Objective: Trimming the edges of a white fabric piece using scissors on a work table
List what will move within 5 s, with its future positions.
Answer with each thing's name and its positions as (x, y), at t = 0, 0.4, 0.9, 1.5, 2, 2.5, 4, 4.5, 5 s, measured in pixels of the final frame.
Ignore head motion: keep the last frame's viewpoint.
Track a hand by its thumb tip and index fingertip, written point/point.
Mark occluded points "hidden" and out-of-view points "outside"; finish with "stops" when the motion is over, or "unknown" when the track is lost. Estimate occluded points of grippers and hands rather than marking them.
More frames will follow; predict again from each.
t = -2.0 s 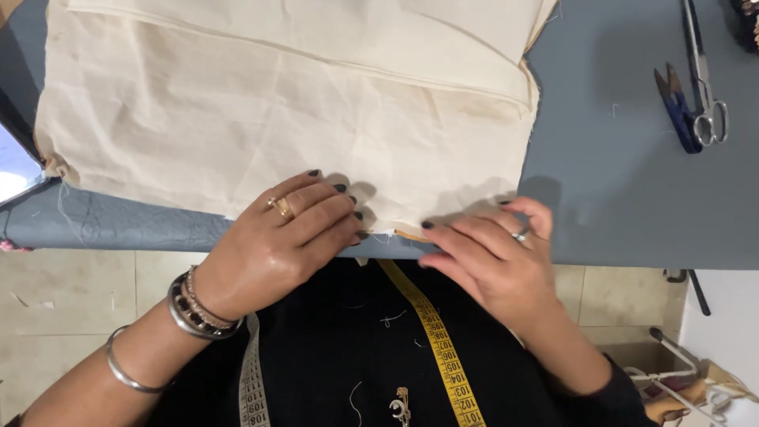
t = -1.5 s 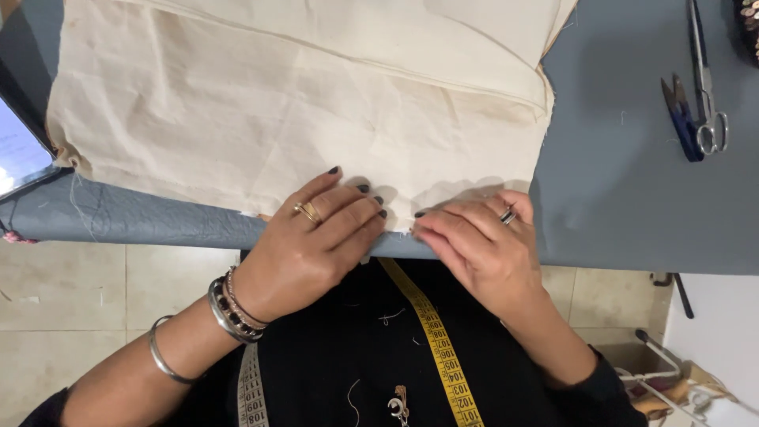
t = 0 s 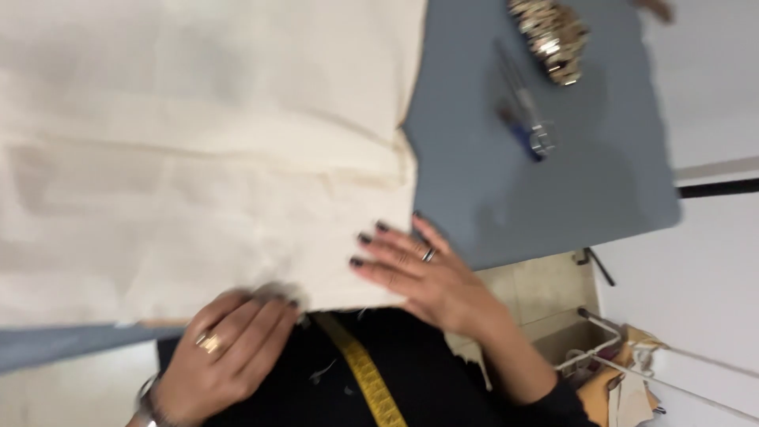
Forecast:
white fabric piece: (202, 142) (126, 265) (244, 189) (253, 203) (257, 204) (260, 203) (257, 201) (254, 202) (252, 207)
blue thread snips: (519, 130) (519, 130) (549, 127) (390, 321) (379, 324) (378, 322) (374, 325) (398, 345) (397, 356)
left hand: (280, 331)/(294, 310) outside (326, 336)/(329, 352) (347, 342)/(345, 340) (342, 343)/(340, 343) (343, 342)/(341, 346) (342, 343)/(342, 347) (344, 348)/(340, 349) (354, 359)/(344, 358)
right hand: (387, 301)/(353, 267) (426, 208)/(417, 200) (558, 133)/(553, 123) (385, 332)/(372, 324) (380, 340)/(381, 327) (378, 339)/(380, 325) (371, 337)/(379, 332) (363, 378)/(367, 344) (357, 355)/(351, 346)

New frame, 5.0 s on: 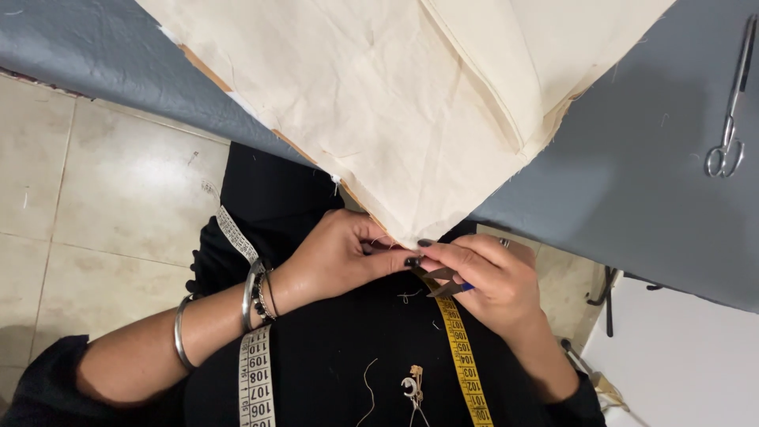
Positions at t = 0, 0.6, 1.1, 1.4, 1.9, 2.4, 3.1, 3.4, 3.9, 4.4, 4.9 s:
blue thread snips: (453, 282) (457, 279) (467, 250) (469, 250) (478, 250) (474, 244) (461, 259) (460, 257) (452, 252) (445, 258) (468, 259)
left hand: (421, 261)/(407, 257) (419, 256)/(403, 258) (411, 255)/(405, 252) (409, 255)/(400, 249) (416, 273)/(429, 250) (417, 243)/(441, 243) (417, 248)/(437, 224) (418, 252)/(437, 224) (419, 252)/(437, 225) (416, 252)/(438, 225) (415, 250)/(428, 207)
right hand: (421, 260)/(423, 249) (433, 253)/(433, 250) (446, 228)/(444, 227) (445, 228)/(443, 224) (453, 228)/(448, 224) (447, 226)/(447, 223) (450, 265)/(452, 248) (447, 262)/(452, 245) (443, 254)/(449, 249) (429, 255)/(447, 259) (432, 245)/(439, 236)

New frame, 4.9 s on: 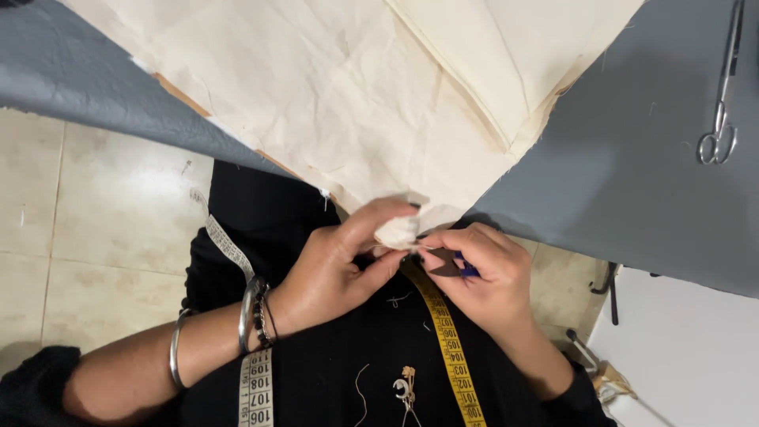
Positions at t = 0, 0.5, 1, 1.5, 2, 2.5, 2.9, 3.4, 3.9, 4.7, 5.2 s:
blue thread snips: (455, 264) (459, 248) (445, 264) (440, 258) (442, 256) (452, 274) (461, 251) (461, 249) (438, 257) (433, 255) (418, 254)
left hand: (401, 258)/(411, 215) (399, 260)/(414, 255) (404, 254)/(420, 236) (402, 255)/(421, 236) (402, 255)/(421, 234) (398, 259)/(394, 233) (398, 261)/(390, 238) (407, 253)/(438, 250) (399, 251)/(419, 229) stops
right hand: (419, 252)/(425, 242) (428, 233)/(427, 227) (442, 273)/(438, 259) (434, 266)/(436, 253) (429, 262)/(441, 260) (413, 262)/(421, 242) (433, 232)/(426, 228) (431, 230)/(431, 223) (436, 266)/(436, 253) (431, 262)/(432, 252) (418, 261)/(420, 253)

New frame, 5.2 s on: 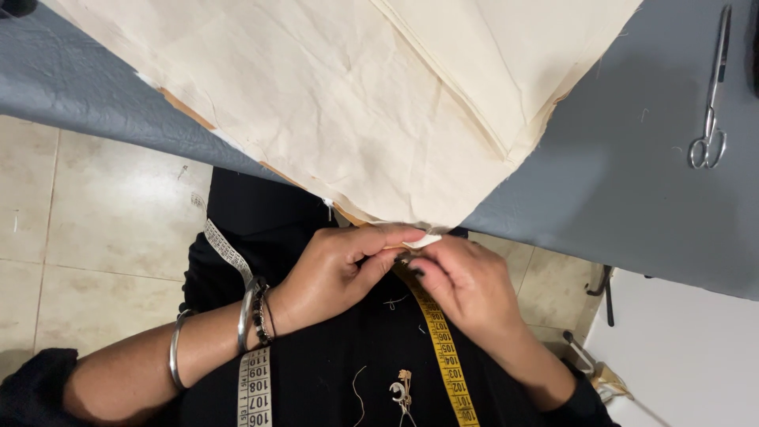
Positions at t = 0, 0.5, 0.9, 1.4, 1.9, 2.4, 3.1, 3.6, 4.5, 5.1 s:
white fabric piece: (362, 59) (366, 56) (365, 53) (360, 57) (355, 56) (354, 54) (356, 50) (354, 43) (353, 53) (353, 51)
blue thread snips: (417, 257) (456, 269) (458, 249) (439, 262) (425, 254) (416, 250) (447, 262) (478, 241) (421, 255) (416, 252)
left hand: (397, 255)/(420, 233) (397, 256)/(388, 238) (398, 258)/(406, 252) (398, 250)/(419, 233) (399, 253)/(420, 234) (396, 251)/(419, 232) (392, 255)/(389, 227) (401, 247)/(417, 236) stops
right hand: (418, 264)/(419, 256) (416, 254)/(417, 245) (423, 231)/(423, 222) (439, 269)/(437, 259) (426, 260)/(426, 247) (421, 254)/(418, 249) (419, 243)/(418, 235) (443, 248)/(449, 224) (426, 265)/(426, 254) (415, 259)/(420, 257)

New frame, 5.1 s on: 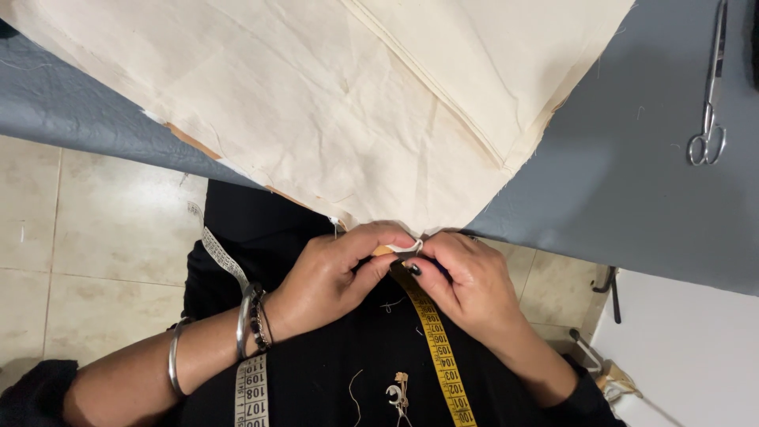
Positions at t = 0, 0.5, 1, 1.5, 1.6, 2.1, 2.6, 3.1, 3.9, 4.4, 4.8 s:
white fabric piece: (344, 59) (346, 55) (347, 49) outside outside (316, 42) (315, 73) (323, 59) (334, 60) (336, 66) (336, 66)
blue thread snips: (414, 255) (442, 265) (460, 241) (470, 248) (533, 228) (635, 95) stops
silver scissors: (710, 91) (710, 91) (710, 91) (710, 91) (710, 91) (702, 74) (736, 187) (484, 293) (487, 267) (484, 277) (484, 272)
left hand: (392, 260)/(408, 240) (390, 264)/(383, 231) (391, 257)/(381, 237) (409, 244)/(410, 225) (416, 246)/(418, 228) (405, 265)/(405, 238) (411, 250)/(416, 247) (417, 238)/(412, 245) (415, 242)/(399, 242) (418, 236)/(406, 237) (412, 234)/(401, 243)
right hand: (412, 263)/(418, 260) (405, 261)/(412, 242) (432, 225)/(433, 220) (474, 244)/(467, 229) (524, 228)/(524, 204) (707, 142)/(706, 114) (668, 248)/(696, 237) (487, 343)/(511, 305) (496, 321)/(522, 290) (491, 330)/(518, 297) (491, 320)/(526, 294)

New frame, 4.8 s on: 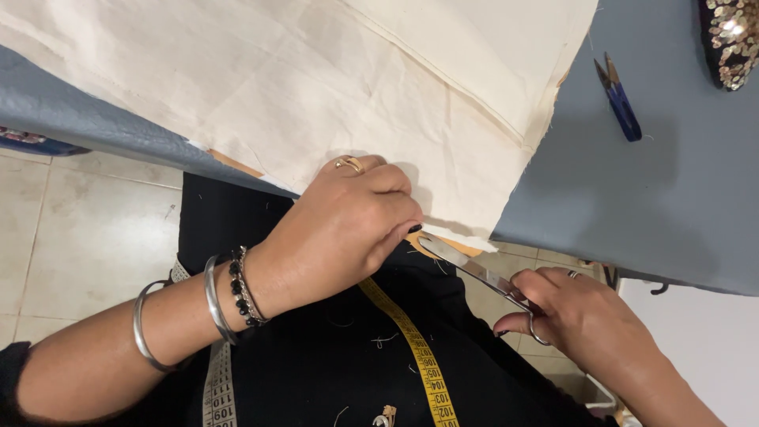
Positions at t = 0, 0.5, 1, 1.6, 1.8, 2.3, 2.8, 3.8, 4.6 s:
white fabric piece: (338, 47) (341, 49) (342, 44) (327, 37) (332, 38) (330, 36) (319, 29) outside (315, 44)
silver scissors: (489, 279) (485, 276) (553, 309) (412, 206) (423, 198) (438, 183) (434, 177) (435, 175) (487, 296)
left hand: (417, 220)/(405, 231) (417, 223)/(413, 228) (420, 221)/(417, 227) (415, 244)/(385, 269) (409, 245)/(391, 268) (403, 261)/(387, 244) (403, 248)/(407, 247) (414, 254)/(429, 236) (411, 249)/(423, 219)
right hand: (500, 331)/(534, 300) (496, 327)/(527, 296) (518, 354)/(528, 302) (432, 234)/(445, 241) (436, 227)/(449, 233) (441, 220)/(463, 234) (438, 222)/(456, 231) (439, 222)/(476, 238) (492, 361)/(527, 322)

